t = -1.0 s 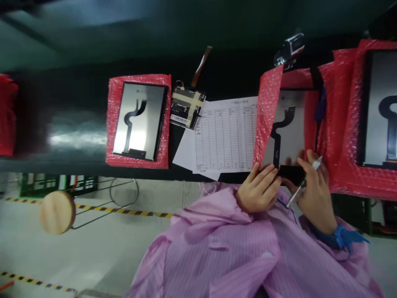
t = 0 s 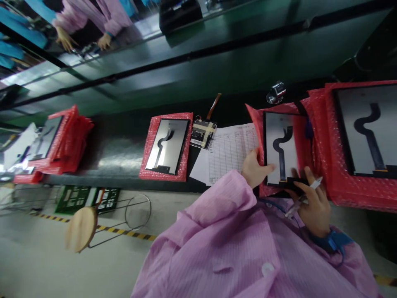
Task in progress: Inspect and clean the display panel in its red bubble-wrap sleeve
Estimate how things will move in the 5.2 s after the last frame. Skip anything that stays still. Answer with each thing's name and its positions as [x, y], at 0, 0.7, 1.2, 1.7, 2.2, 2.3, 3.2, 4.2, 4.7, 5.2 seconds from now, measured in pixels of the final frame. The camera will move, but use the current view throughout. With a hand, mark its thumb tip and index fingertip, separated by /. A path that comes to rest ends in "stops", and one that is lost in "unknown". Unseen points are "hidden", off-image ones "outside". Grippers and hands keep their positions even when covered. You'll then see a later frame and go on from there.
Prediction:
display panel with black flex cable: [282, 149] [265, 146] [261, 140] [254, 141] stops
red bubble-wrap sleeve: [279, 147] [257, 146] [258, 144] [254, 144] stops
white pen: [304, 197] [306, 186] [306, 165] [289, 163] [304, 118] [304, 117] [297, 116] stops
left hand: [277, 164]/[267, 151] [248, 156]/[242, 151] [231, 133]/[244, 142] [235, 149]/[233, 136] [230, 156]/[230, 142] [229, 155]/[230, 142] [189, 162]/[181, 154] [180, 164]/[160, 163] [161, 167]/[166, 167] [185, 149]/[187, 147]
right hand: [288, 188]/[291, 182] [286, 181]/[298, 158] [287, 162]/[304, 159] [275, 162]/[286, 160] [302, 124]/[288, 119] [300, 124]/[287, 118] [268, 124]/[267, 114] [265, 125]/[265, 117] stops

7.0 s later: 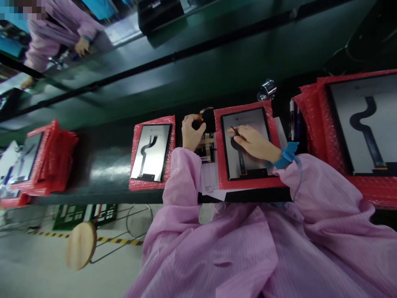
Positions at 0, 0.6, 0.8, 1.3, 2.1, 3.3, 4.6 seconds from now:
test circuit board with orange ribbon cable: [205, 147] [205, 147] [206, 149] [196, 148] [195, 148] [201, 148] [201, 148]
left hand: [204, 123]/[201, 122] [205, 118]/[209, 124] [212, 126]/[216, 128] [220, 138]/[222, 143] [222, 139]/[222, 144] [214, 160]/[214, 150] [233, 173]/[230, 159]
right hand: [234, 136]/[228, 137] [229, 144]/[233, 146] [230, 146]/[235, 149] [229, 140]/[234, 144] [227, 140]/[231, 144] [226, 136]/[224, 136] [264, 161]/[273, 146]

